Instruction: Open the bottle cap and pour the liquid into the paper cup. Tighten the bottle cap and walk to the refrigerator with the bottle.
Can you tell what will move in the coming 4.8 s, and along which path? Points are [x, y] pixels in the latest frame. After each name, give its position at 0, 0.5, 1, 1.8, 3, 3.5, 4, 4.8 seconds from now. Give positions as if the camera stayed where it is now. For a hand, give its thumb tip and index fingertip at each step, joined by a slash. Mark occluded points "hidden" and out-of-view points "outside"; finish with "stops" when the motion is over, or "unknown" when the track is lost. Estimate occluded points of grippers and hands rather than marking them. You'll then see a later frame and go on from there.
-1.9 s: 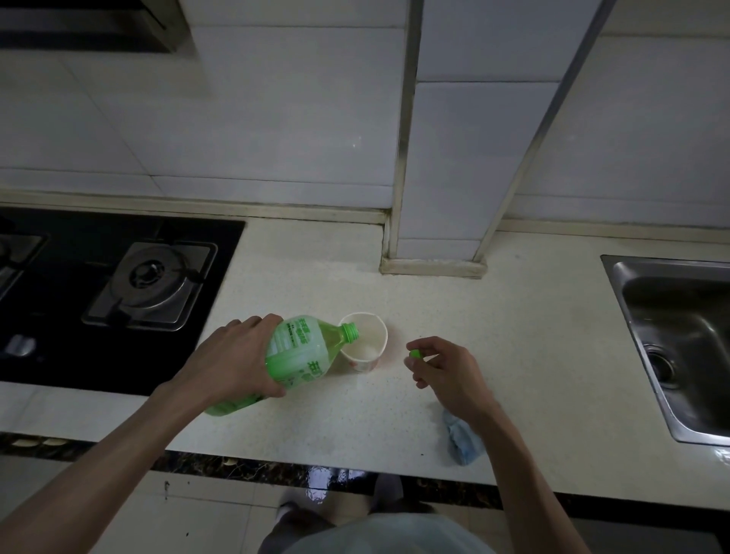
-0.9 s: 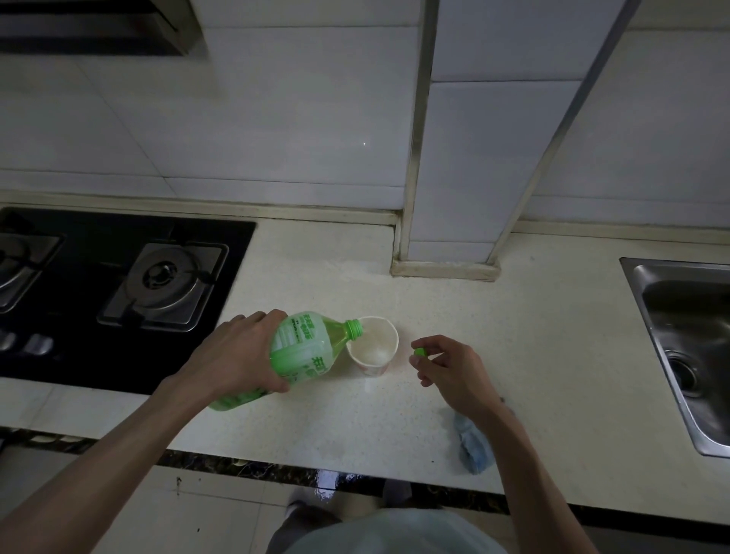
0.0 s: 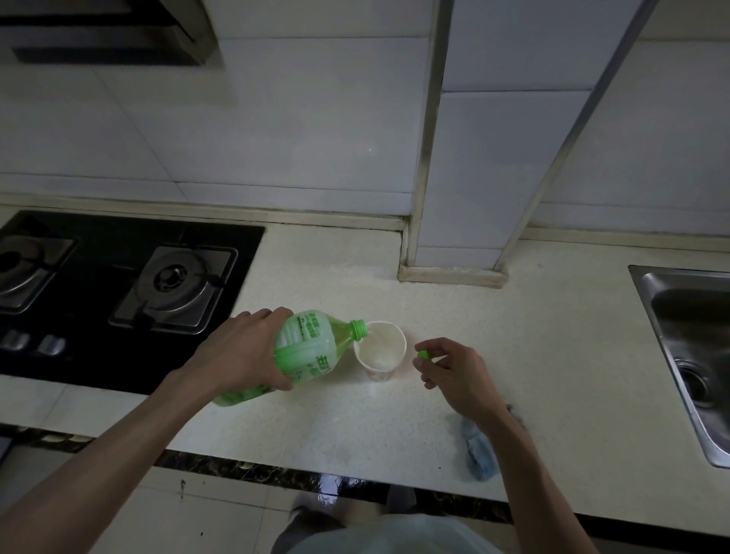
green plastic tea bottle: [294, 353] [295, 349] [293, 351] [293, 354] [298, 359] [297, 360] [306, 353] [327, 351]
green bottle cap: [423, 355] [423, 353] [423, 360] [426, 363] [432, 367] [433, 367] [439, 360] [390, 293]
left hand: [298, 385]/[294, 318] [299, 381]/[296, 315] [296, 382]/[294, 316] [297, 387]/[294, 316] [301, 392]/[298, 322] [302, 392]/[301, 322] [314, 389]/[305, 317] [339, 393]/[322, 311]
right hand: [417, 357]/[416, 345] [417, 355]/[416, 344] [417, 362]/[416, 351] [420, 364]/[420, 353] [424, 369]/[424, 357] [427, 368]/[427, 358] [430, 360]/[431, 350] [383, 296]/[382, 274]

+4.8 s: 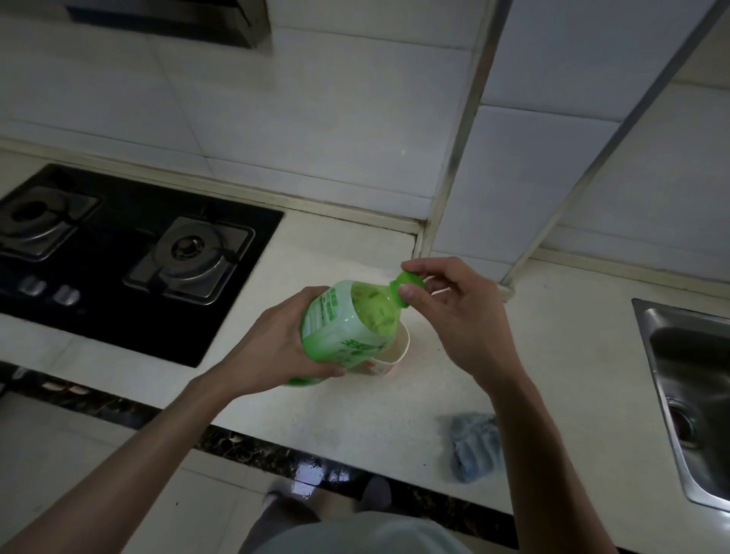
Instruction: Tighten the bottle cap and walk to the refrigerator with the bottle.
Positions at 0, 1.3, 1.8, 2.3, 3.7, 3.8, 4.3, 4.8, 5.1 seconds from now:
green plastic tea bottle: [340, 331] [254, 330] [243, 327] [230, 323] [208, 297] [209, 292] [202, 285] [204, 280] [194, 290]
green bottle cap: [409, 283] [303, 188] [256, 165] [284, 167] hidden hidden [278, 212] [263, 216] [254, 219]
left hand: [346, 373]/[340, 293] [186, 349]/[279, 287] unknown
right hand: [402, 286]/[405, 265] [318, 195]/[272, 163] [246, 159]/[223, 131] [218, 168]/[224, 138] [262, 177]/[319, 242] [248, 182]/[321, 243] [237, 186]/[302, 239] [266, 193]/[297, 248] [228, 191]/[281, 240]

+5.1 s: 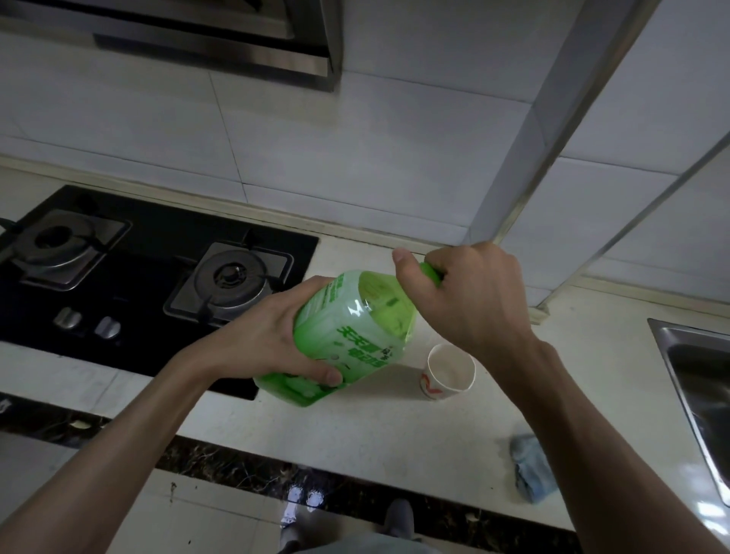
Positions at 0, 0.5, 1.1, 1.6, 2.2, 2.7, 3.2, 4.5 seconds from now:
green plastic tea bottle: [342, 336] [344, 336] [324, 352] [302, 361] [361, 344] [430, 339] [267, 400] outside
green bottle cap: [429, 274] [429, 285] hidden hidden [417, 282] [447, 249] [245, 291] hidden
left hand: [340, 380]/[357, 291] [350, 384]/[347, 296] [332, 395]/[326, 311] [305, 409]/[307, 322] [375, 387]/[348, 303] [462, 368]/[401, 305] [314, 419]/[223, 371] unknown
right hand: [401, 247]/[458, 294] [404, 266]/[441, 313] [391, 279]/[413, 315] [362, 289]/[394, 331] [438, 259]/[421, 309] [498, 316]/[483, 304] [334, 361]/[310, 341] outside

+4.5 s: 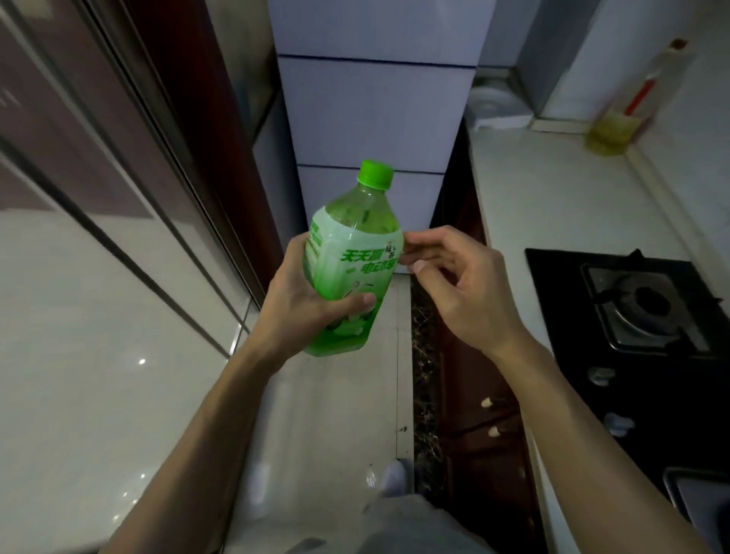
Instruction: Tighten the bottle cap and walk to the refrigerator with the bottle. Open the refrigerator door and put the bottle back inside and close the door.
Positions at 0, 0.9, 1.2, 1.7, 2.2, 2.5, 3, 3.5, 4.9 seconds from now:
green plastic tea bottle: [351, 271] [274, 113] [262, 105] [271, 69] [268, 56] [265, 47] [260, 49] [243, 65] [338, 67]
green bottle cap: [375, 174] [280, 46] [262, 46] [260, 14] [246, 0] outside outside [227, 6] [357, 3]
large pale refrigerator door: [382, 29] [382, 29] [382, 29] [382, 29] [382, 29] outside outside outside [527, 12]
left hand: [376, 302]/[330, 238] [288, 122]/[260, 104] [276, 110]/[249, 99] [287, 73]/[251, 62] [285, 55]/[245, 50] [284, 46]/[243, 44] [279, 47]/[236, 46] [262, 67]/[224, 57] [345, 89]/[328, 54]
right hand: [420, 261]/[409, 238] [315, 99]/[304, 83] [296, 87]/[285, 76] [298, 41]/[286, 35] outside/[258, 1] [259, 14]/[263, 13] [267, 18]/[269, 19] [259, 41]/[253, 29] [358, 69]/[363, 76]

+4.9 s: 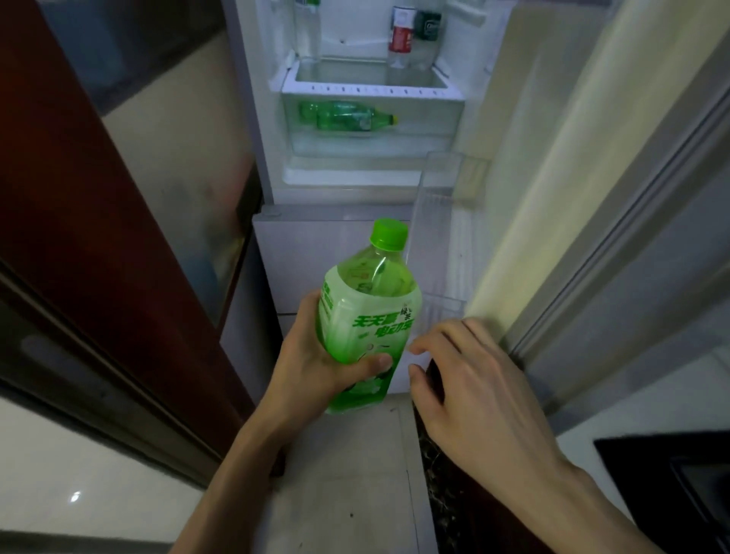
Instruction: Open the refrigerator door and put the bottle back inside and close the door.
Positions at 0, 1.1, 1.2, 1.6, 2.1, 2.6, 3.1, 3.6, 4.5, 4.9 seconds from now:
green plastic tea bottle: [366, 326] [339, 199] [323, 154] [311, 27] outside outside outside outside outside outside
green bottle cap: [389, 234] [377, 136] [365, 113] outside outside outside outside outside outside outside
large pale refrigerator door: [582, 194] outside stops
left hand: [383, 364]/[347, 302] [362, 226]/[325, 159] [341, 186]/[308, 125] [330, 68]/outside outside outside outside outside outside outside
right hand: [418, 367]/[419, 361] [386, 213]/[385, 218] [370, 175]/[367, 184] [367, 41]/[359, 50] outside outside outside outside outside outside/[396, 8]

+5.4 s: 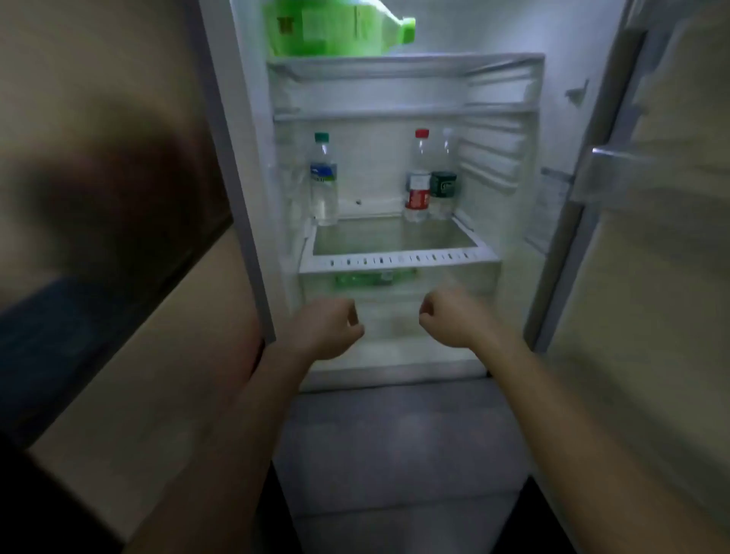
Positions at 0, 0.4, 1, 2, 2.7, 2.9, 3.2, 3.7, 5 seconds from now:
large pale refrigerator door: [656, 251] [656, 251] [656, 251] outside [529, 415] [502, 384] [485, 326] [429, 279] [407, 254]
left hand: [362, 322]/[353, 322] [378, 446]/[365, 431] outside outside outside outside outside outside/[244, 524] [284, 399]/[243, 368]
right hand: [425, 314]/[430, 327] [448, 466]/[460, 482] outside unknown

